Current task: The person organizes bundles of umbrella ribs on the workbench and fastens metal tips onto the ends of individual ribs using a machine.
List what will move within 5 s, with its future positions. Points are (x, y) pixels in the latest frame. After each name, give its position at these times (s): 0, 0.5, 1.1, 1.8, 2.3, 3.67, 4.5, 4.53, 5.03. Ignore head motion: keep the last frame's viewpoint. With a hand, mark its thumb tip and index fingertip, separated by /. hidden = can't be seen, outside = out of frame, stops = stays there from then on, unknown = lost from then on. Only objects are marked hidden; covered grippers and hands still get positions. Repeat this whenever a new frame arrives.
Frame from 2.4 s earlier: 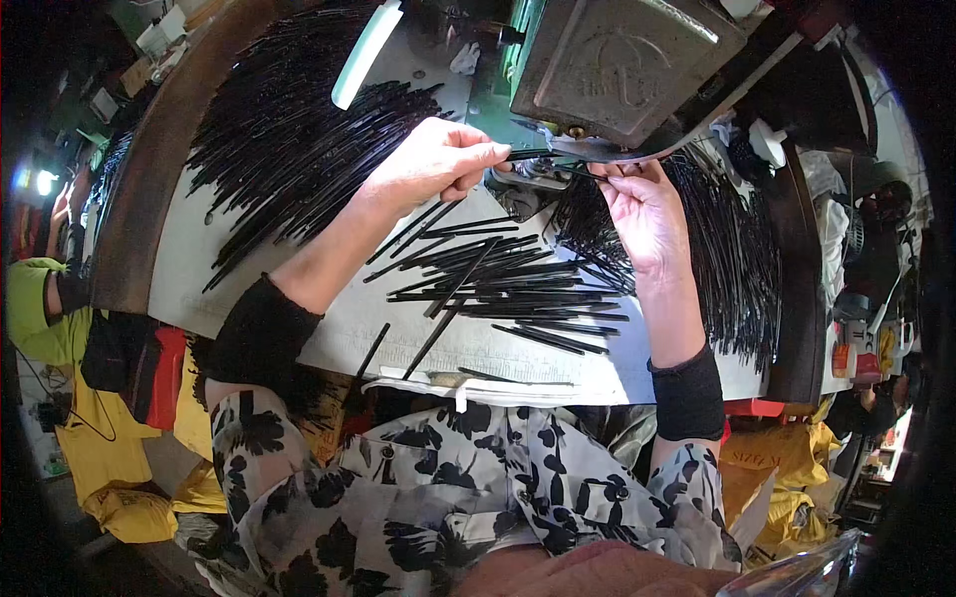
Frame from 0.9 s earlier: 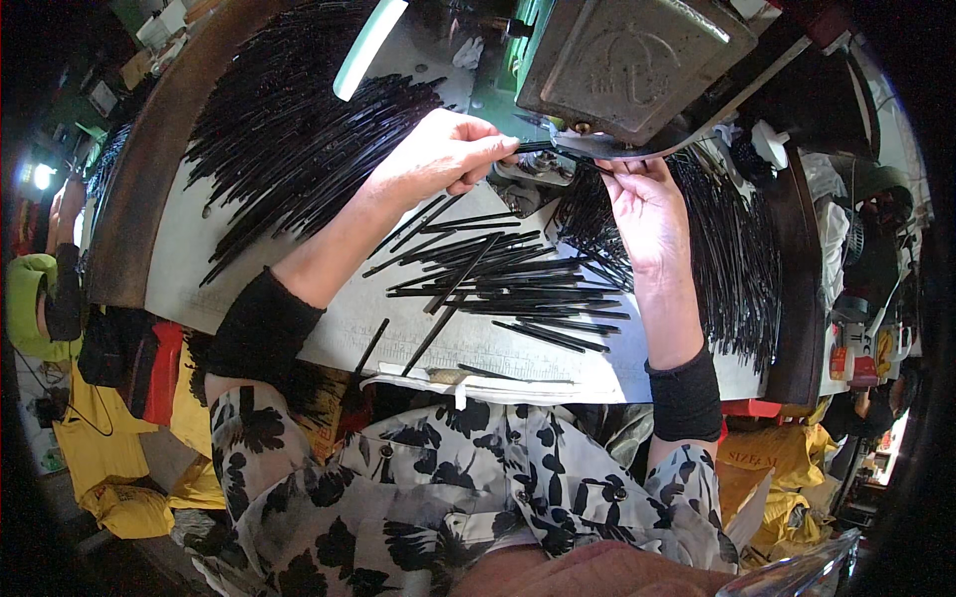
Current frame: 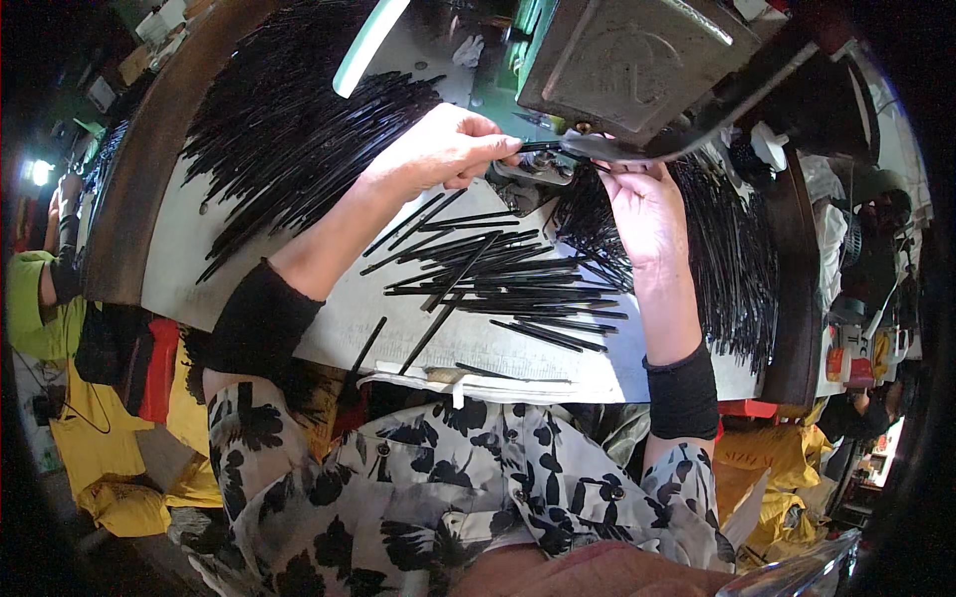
black umbrella rib: (553, 146) (541, 198) (535, 238) (548, 269) (562, 260) (525, 219) stops
left hand: (524, 148)/(508, 166) (504, 189)/(485, 208) (510, 224)/(490, 244) (540, 275)/(520, 301) (333, 218)/(333, 229) (218, 384)/(228, 374) (211, 382)/(221, 377) (213, 381)/(222, 376) (223, 388)/(228, 386)
right hand: (618, 176)/(628, 128) (622, 193)/(653, 131) (642, 188)/(690, 128) (572, 302)/(563, 275) (578, 287)/(565, 271) (543, 257)/(530, 249) stops

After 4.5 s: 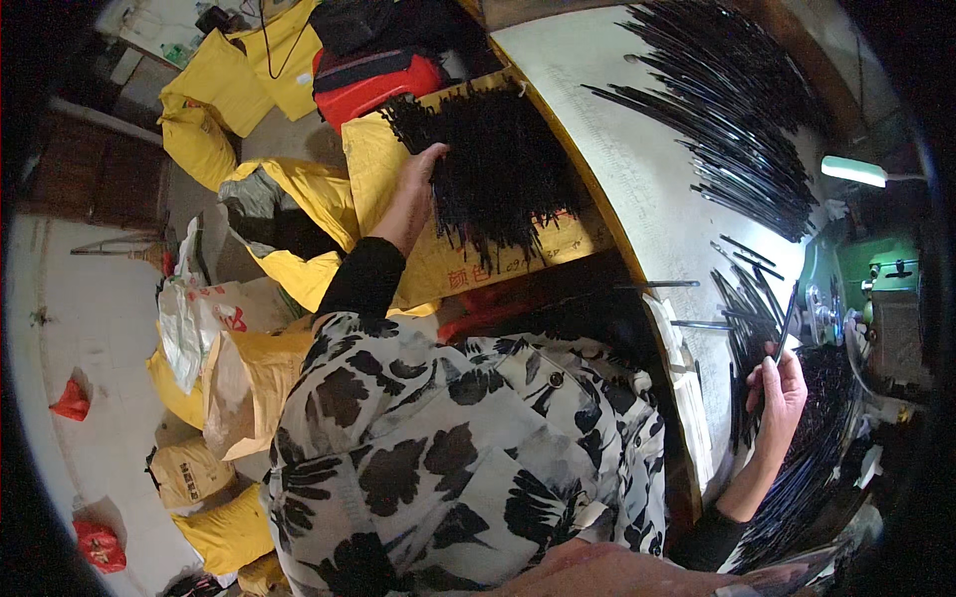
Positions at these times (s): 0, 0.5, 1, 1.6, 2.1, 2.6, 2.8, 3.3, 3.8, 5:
bundle of black umbrella ribs: (429, 161) (437, 175) (430, 182) (424, 182) (412, 182) (422, 183) (416, 192) (405, 187) (391, 148) (524, 8)
left hand: (443, 143)/(449, 149) (448, 157)/(451, 160) (435, 160)/(436, 163) (438, 159)/(444, 164) (416, 156)/(424, 164) (434, 167)/(435, 171) (426, 169)/(429, 173) (415, 166)/(419, 171) (400, 123)/(403, 131) outside

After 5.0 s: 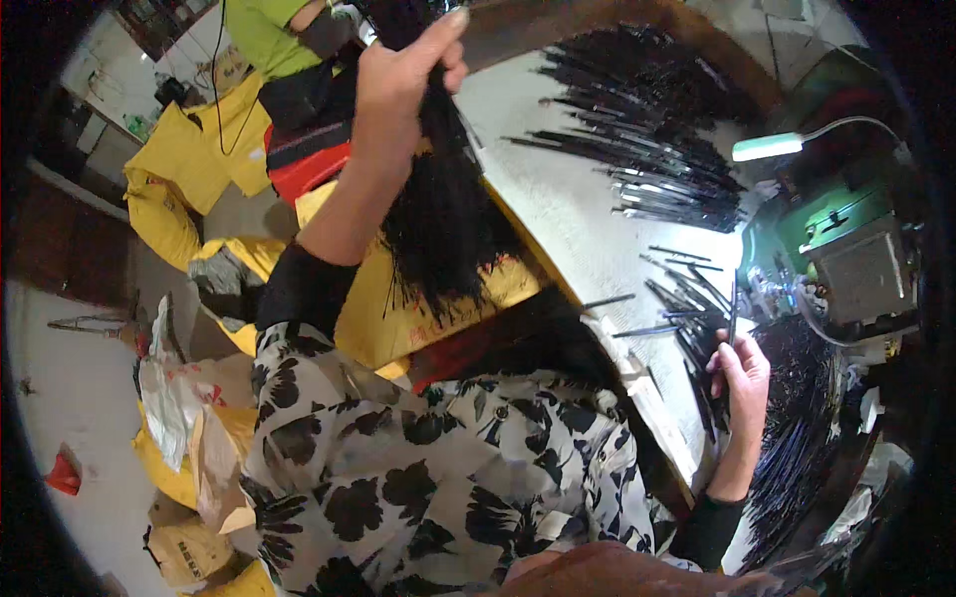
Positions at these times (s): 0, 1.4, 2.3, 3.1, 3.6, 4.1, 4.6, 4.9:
black umbrella rib: (732, 325) (726, 330) (723, 333) (722, 336) (725, 335) (729, 338) (804, 422) (786, 392)
bundle of black umbrella ribs: (426, 78) (658, 204) (707, 217) (703, 220) (708, 225) (720, 240) (737, 256) (737, 256)
left hand: (468, 24)/(457, 46) (626, 222)/(621, 189) (663, 200)/(669, 195) (672, 230)/(689, 198) (681, 258)/(707, 213) (673, 263)/(697, 213) (681, 263)/(711, 207) (725, 304)/(749, 267)
right hand: (724, 345)/(719, 334) (718, 344)/(710, 333) (714, 353)/(706, 342) (713, 354)/(705, 343) (715, 349)/(707, 339) (716, 361)/(708, 345) (798, 405)/(797, 392) (774, 399)/(763, 394)

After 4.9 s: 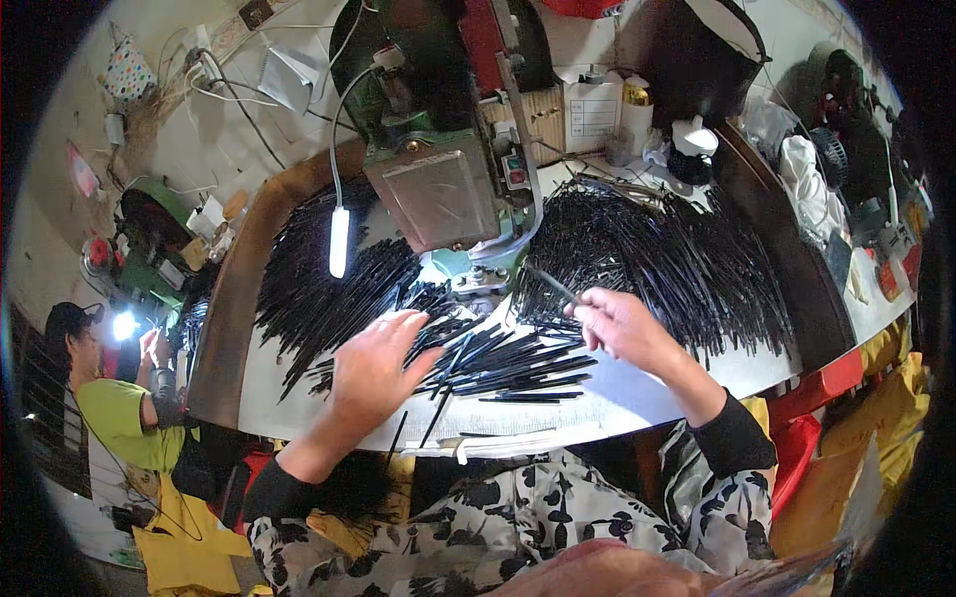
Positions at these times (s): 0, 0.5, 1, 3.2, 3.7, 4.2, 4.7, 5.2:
black umbrella rib: (574, 298) hidden hidden (594, 351) stops
clear plastic cup of small metal parts: (620, 148) (620, 148) (620, 148) (620, 148) (620, 156) (612, 150) (502, 90) hidden
left hand: (437, 352)/(419, 315) (467, 375)/(458, 347) outside/(368, 6) unknown
right hand: (577, 312)/(573, 318) (563, 289)/(576, 230) (526, 220)/(540, 146) (605, 159)/(603, 139) (626, 159)/(624, 145) (644, 156)/(638, 143) (632, 91)/(608, 54) (626, 93)/(590, 28)

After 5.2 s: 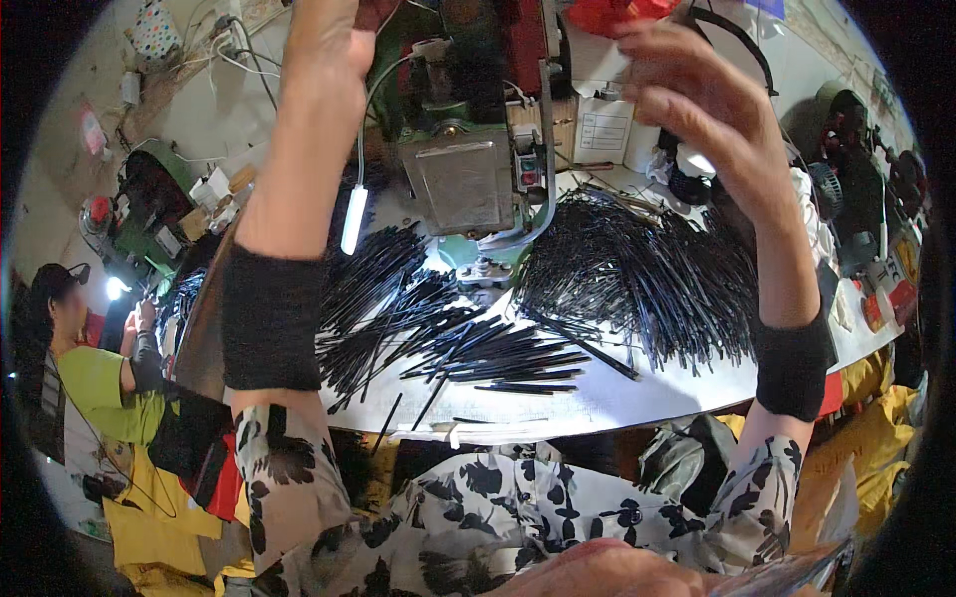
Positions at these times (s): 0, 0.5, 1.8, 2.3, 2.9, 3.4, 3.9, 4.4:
left hand: outside outside outside outside outside outside outside (331, 5)/outside
right hand: (655, 108)/(631, 50) (723, 257)/(714, 228) (734, 292)/(725, 270) (735, 296)/(726, 272) (737, 295)/(727, 272) (735, 297)/(725, 273) (735, 299)/(725, 275) (706, 301)/(696, 274)

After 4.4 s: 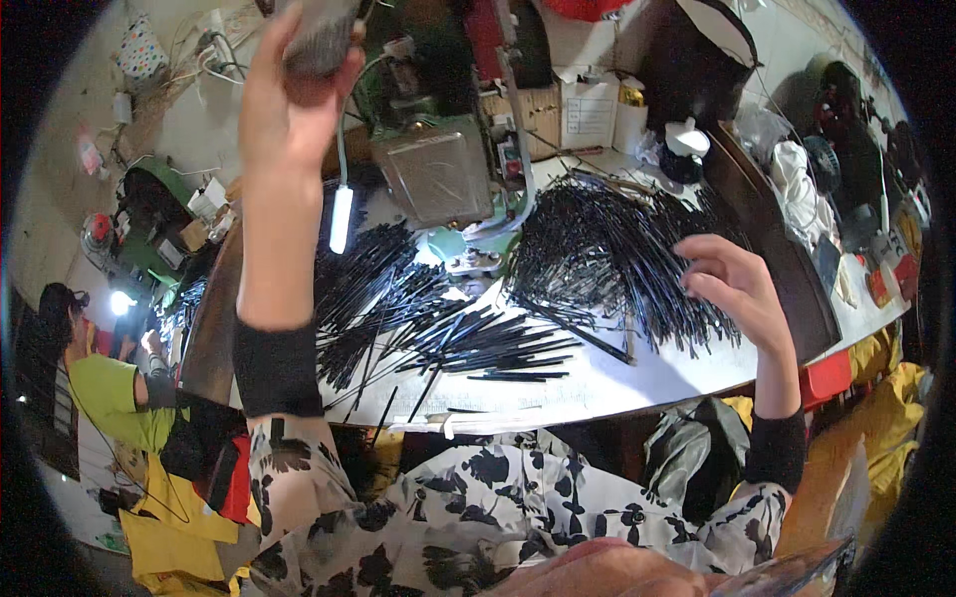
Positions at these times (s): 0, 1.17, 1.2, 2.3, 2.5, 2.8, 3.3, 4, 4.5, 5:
clear plastic cup of small metal parts: (318, 33) (605, 176) (608, 157) (606, 168) hidden hidden hidden hidden hidden hidden
left hand: (288, 21)/(315, 5) (474, 341)/(495, 311) (468, 349)/(492, 324) (437, 363)/(449, 351) (451, 350)/(454, 337) (426, 327)/(426, 316) (395, 375)/(388, 344) (402, 320)/(390, 295) (407, 320)/(392, 307) (398, 327)/(383, 304)
right hand: (695, 281)/(684, 252) (625, 196)/(627, 185) (629, 175)/(632, 168) (609, 183)/(608, 169) (600, 273)/(597, 263) (561, 316)/(566, 306) (563, 307)/(565, 294) (554, 314)/(554, 299) stops

